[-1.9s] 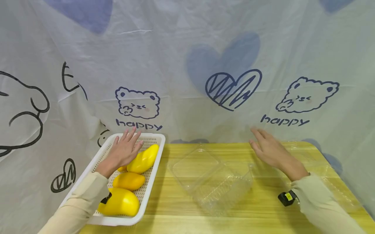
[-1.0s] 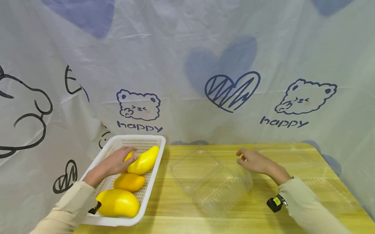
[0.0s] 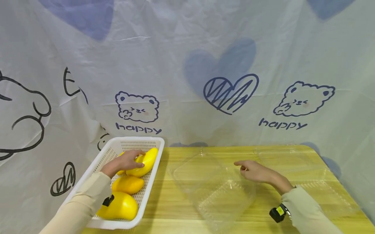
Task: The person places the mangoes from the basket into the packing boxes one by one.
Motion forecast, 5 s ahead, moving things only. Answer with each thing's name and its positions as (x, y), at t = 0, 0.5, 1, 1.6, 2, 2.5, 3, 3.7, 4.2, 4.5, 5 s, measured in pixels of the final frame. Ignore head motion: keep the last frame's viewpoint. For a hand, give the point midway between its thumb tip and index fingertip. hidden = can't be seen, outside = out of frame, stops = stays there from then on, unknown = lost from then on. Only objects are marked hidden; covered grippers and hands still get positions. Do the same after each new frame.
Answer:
clear plastic clamshell box: (213, 186) (209, 187) (208, 189) (208, 189) (208, 186) (212, 182) (215, 181) stops
right hand: (233, 165) (232, 170) (234, 178) (237, 182) (236, 182) (239, 181) stops

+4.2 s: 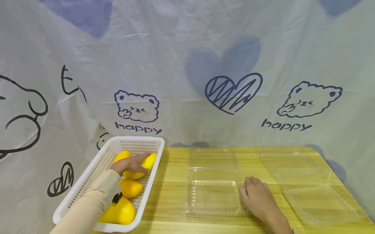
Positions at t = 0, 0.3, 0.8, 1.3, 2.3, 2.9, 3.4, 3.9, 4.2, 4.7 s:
large yellow mango: (141, 166) (141, 167) (140, 166) (139, 163) (132, 156) (126, 156) (121, 153) (121, 150) (121, 147) (124, 147)
left hand: (151, 160) (151, 160) (150, 159) (148, 155) (139, 147) (131, 147) (126, 145) (124, 143) (122, 139) (124, 139)

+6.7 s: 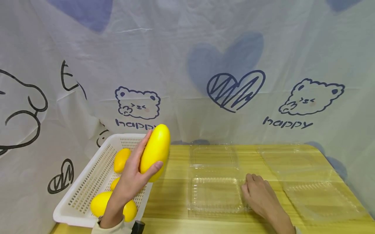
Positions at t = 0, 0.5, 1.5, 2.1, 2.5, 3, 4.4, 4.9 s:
large yellow mango: (155, 153) (165, 156) (185, 162) (196, 168) (200, 171) (206, 175) (215, 184) (217, 187)
left hand: (157, 145) (167, 148) (187, 155) (198, 161) (202, 165) (207, 169) (216, 179) (219, 183)

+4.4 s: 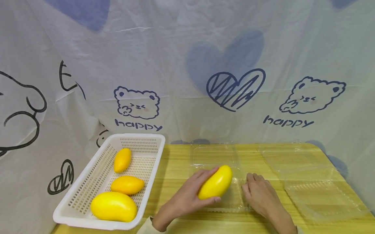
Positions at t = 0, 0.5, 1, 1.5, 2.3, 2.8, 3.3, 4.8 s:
large yellow mango: (215, 184) (217, 187) (218, 191) (217, 194) (216, 198) stops
left hand: (217, 178) (219, 182) (220, 187) (221, 189) (220, 191) (219, 194) (219, 194) (174, 167)

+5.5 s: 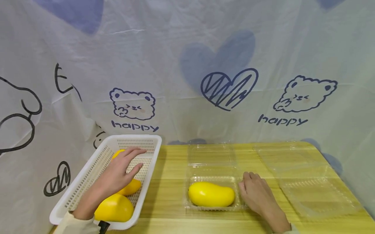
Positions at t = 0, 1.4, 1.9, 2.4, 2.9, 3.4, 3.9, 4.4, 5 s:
small orange-yellow mango: (127, 187) (127, 187) (127, 187) (125, 186) (125, 187) (124, 184) (125, 179) (125, 173) (122, 159)
left hand: (146, 156) (140, 170) (139, 180) (135, 184) (134, 185) (134, 181) (136, 176) (137, 169) (131, 154)

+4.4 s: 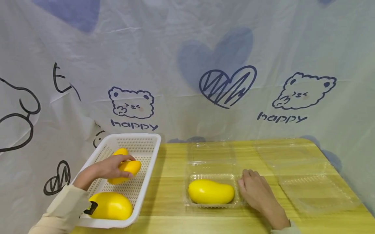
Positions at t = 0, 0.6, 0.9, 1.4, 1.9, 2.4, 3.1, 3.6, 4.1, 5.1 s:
small orange-yellow mango: (125, 172) (122, 158) (121, 152) (117, 149) (116, 150) (119, 150) (125, 151) (140, 153) (152, 153) (172, 153)
left hand: (137, 167) (131, 153) (129, 145) (123, 141) (119, 142) (122, 139) (127, 138) (142, 140) (154, 141) (176, 145)

